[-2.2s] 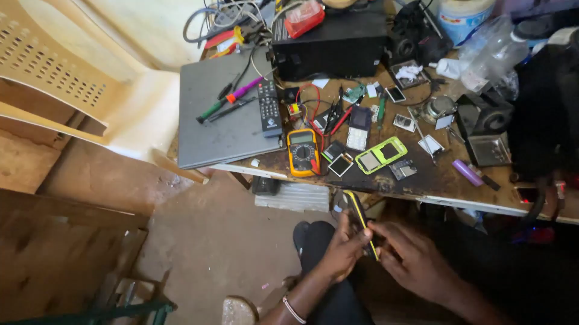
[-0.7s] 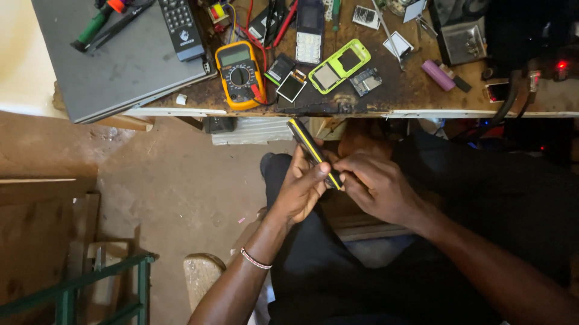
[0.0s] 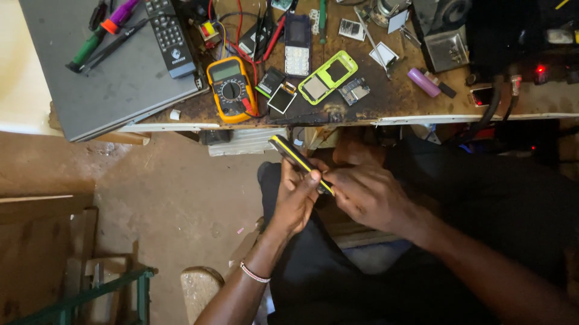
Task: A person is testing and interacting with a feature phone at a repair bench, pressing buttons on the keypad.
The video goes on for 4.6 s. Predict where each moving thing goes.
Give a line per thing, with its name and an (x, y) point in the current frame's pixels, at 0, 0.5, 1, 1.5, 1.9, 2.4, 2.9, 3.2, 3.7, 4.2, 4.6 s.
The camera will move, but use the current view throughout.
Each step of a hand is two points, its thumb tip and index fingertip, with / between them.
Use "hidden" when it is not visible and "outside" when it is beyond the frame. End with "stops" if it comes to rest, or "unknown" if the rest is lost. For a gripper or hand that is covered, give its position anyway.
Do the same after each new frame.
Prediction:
black and yellow feature phone: (303, 166) (304, 169) (307, 164) (310, 162) (318, 159) stops
left hand: (316, 173)/(306, 158) (324, 179)/(307, 163) (329, 178)/(313, 158) (315, 168)/(311, 160) (319, 176)/(318, 157) (324, 177)/(322, 156) (320, 177)/(319, 163) (322, 177)/(321, 163) (320, 177)/(319, 162) (322, 177)/(320, 160) (321, 175)/(320, 158)
right hand: (331, 188)/(322, 176) (337, 188)/(323, 168) (333, 196)/(324, 171) (327, 188)/(326, 172) (331, 177)/(340, 173) (335, 177)/(340, 168) (337, 180)/(338, 173) (334, 180)/(337, 175) (335, 181)/(337, 177) (333, 179)/(336, 173) (331, 177)/(332, 173)

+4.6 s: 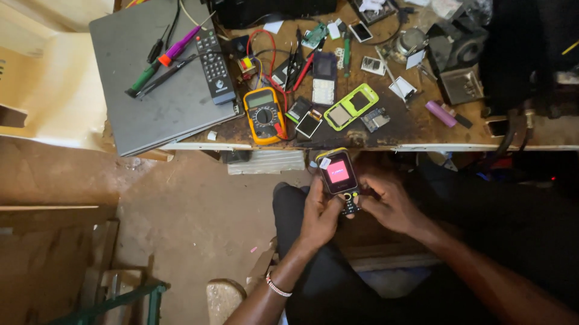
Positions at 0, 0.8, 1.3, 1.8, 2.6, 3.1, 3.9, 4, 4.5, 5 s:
black and yellow feature phone: (341, 181) (352, 197) (359, 209) (349, 205) (365, 199) (370, 216) (388, 225) (389, 227) (405, 226) (398, 234)
left hand: (343, 194)/(342, 178) (350, 211)/(353, 196) (349, 216)/(353, 200) (347, 218)/(350, 199) (365, 221)/(363, 213) (371, 235)/(373, 216) (394, 244)/(392, 224) (396, 246)/(396, 235) (411, 246)/(412, 234) (404, 251)/(400, 227)
right hand: (352, 196)/(353, 192) (362, 218)/(361, 211) (369, 229)/(366, 222) (360, 223)/(355, 217) (375, 220)/(366, 202) (381, 234)/(373, 222) (400, 237)/(392, 229) (403, 240)/(393, 231) (418, 240)/(418, 237) (408, 250)/(406, 242)

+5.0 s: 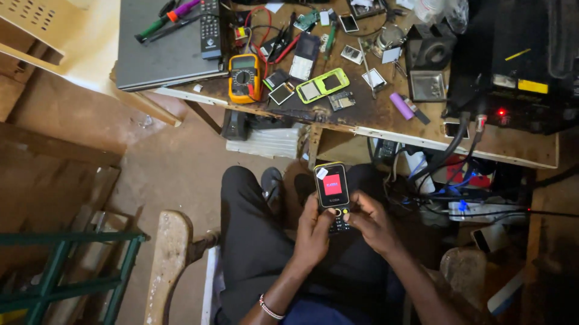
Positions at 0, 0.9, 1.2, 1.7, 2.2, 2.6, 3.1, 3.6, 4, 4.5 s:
black and yellow feature phone: (334, 197) (363, 174) (367, 180) (361, 188) stops
left hand: (332, 208)/(334, 188) (362, 183)/(358, 160) (368, 189)/(358, 164) (358, 194)/(354, 184) (361, 193)/(356, 180) (362, 197)/(349, 167) (368, 203)/(354, 168) (370, 205)/(356, 169) (370, 203)/(355, 169) (357, 195)/(352, 181)
right hand: (341, 215)/(342, 209) (362, 168)/(357, 164) (362, 169)/(358, 169) (358, 179)/(357, 185) (356, 177)/(356, 180) (354, 180)/(350, 175) (359, 175)/(350, 170) (360, 174)/(351, 171) (359, 173)/(352, 172) (371, 168)/(357, 184)

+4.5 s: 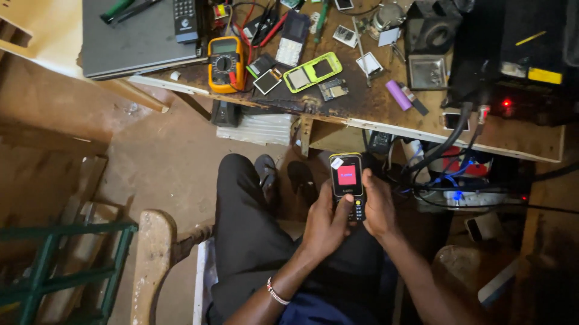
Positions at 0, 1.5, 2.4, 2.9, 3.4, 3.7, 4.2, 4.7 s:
black and yellow feature phone: (348, 188) (351, 187) (335, 179) (335, 179) (336, 179) stops
left hand: (348, 197)/(344, 180) (353, 196)/(343, 197) (338, 189)/(331, 189) (340, 189)/(333, 191) (342, 188)/(334, 190) (342, 189)/(333, 191) (343, 190)/(334, 192) (346, 192)/(334, 191)
right hand: (364, 168)/(348, 185) (374, 161)/(354, 181) (342, 188)/(337, 177) (344, 187)/(336, 175) (345, 187)/(338, 177) (343, 185)/(336, 178) (345, 180)/(337, 177) (348, 180)/(341, 175)

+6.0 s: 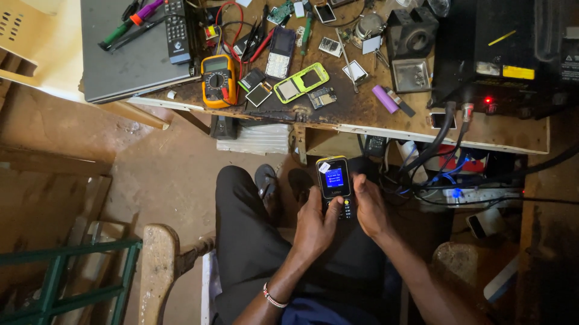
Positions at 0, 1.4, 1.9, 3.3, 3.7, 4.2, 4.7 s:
right hand: (360, 173)/(334, 183) (361, 179)/(346, 188) (354, 178)/(340, 186) (348, 179)/(347, 198) (349, 178)/(350, 197) (349, 177)/(348, 197) (347, 178)/(344, 196)

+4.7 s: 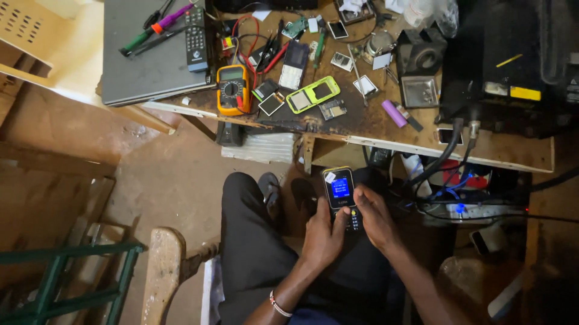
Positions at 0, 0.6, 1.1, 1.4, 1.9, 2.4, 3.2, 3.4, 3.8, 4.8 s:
left hand: (348, 208)/(337, 212) (349, 208)/(336, 188) (350, 208)/(335, 188) (349, 208)/(336, 192) (351, 206)/(340, 207) (352, 206)/(340, 210) (350, 206)/(340, 208) (350, 207)/(340, 209) (351, 208)/(340, 211) (348, 210)/(337, 191)
right hand: (357, 188)/(353, 206) (356, 187)/(352, 206) (358, 188)/(355, 207) (358, 189)/(352, 207) (358, 187)/(352, 203) (354, 188)/(349, 202) (351, 190)/(345, 200) stops

